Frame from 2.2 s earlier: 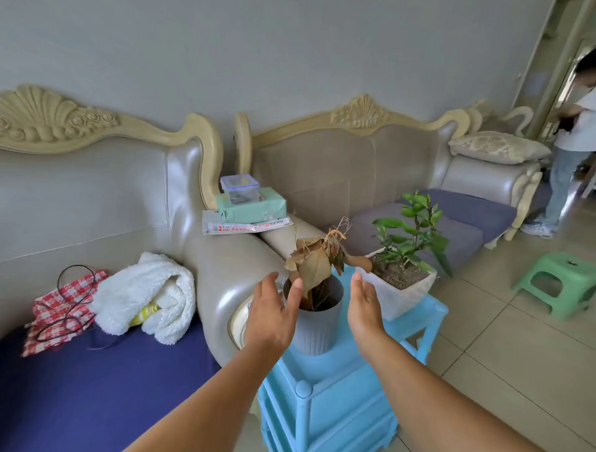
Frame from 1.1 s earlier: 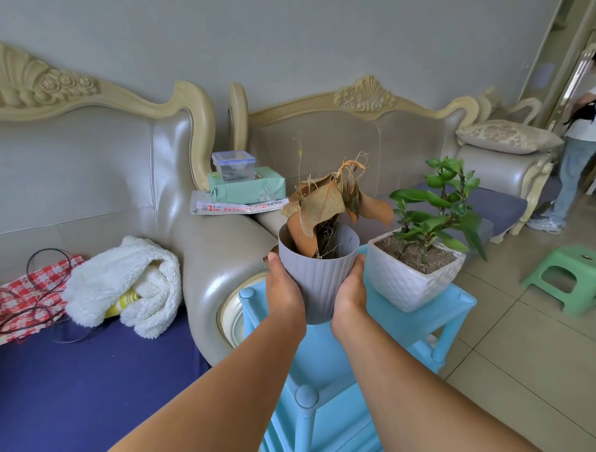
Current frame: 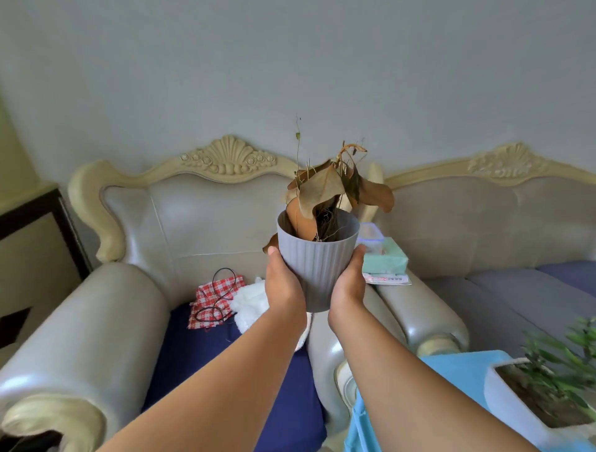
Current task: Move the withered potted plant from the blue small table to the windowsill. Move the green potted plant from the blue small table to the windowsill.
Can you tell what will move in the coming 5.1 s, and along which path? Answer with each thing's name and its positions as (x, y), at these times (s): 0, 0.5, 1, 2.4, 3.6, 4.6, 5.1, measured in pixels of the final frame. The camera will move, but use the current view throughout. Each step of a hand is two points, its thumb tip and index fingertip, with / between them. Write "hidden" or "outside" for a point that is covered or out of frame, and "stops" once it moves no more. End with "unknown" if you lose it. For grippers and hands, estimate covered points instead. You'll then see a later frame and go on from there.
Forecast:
withered plant in gray ribbed pot: (318, 250) (155, 243) outside hidden hidden hidden hidden
left hand: (273, 246)/(293, 255) (97, 253)/(133, 260) outside unknown
right hand: (356, 243)/(332, 256) (209, 226)/(183, 249) outside unknown

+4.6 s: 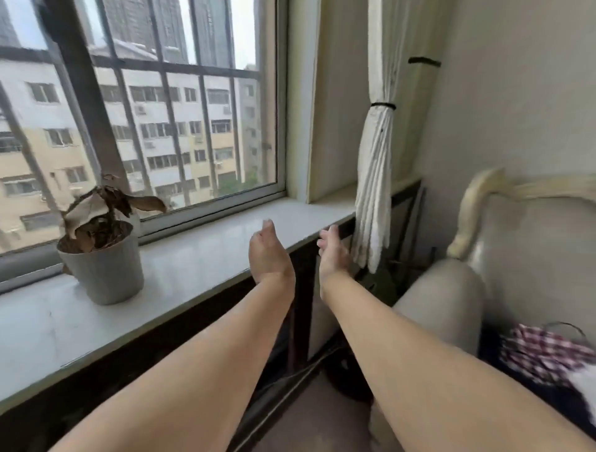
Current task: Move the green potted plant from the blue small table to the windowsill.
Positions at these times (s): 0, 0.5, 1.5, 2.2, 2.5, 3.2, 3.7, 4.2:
left hand: (264, 221)/(282, 233) outside unknown
right hand: (332, 228)/(318, 232) outside unknown

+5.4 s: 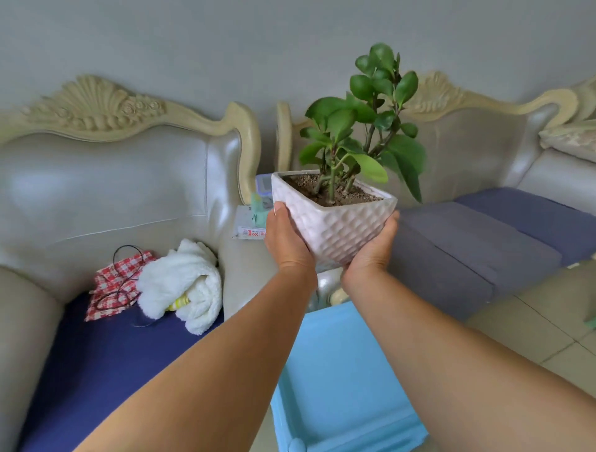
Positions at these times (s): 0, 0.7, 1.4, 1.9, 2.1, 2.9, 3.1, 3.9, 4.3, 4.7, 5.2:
green plant in white square pot: (334, 207) (152, 166) outside hidden hidden hidden hidden hidden hidden hidden hidden
left hand: (283, 202)/(301, 207) (46, 168)/(94, 173) outside unknown
right hand: (389, 208)/(355, 211) (212, 152)/(186, 177) outside unknown

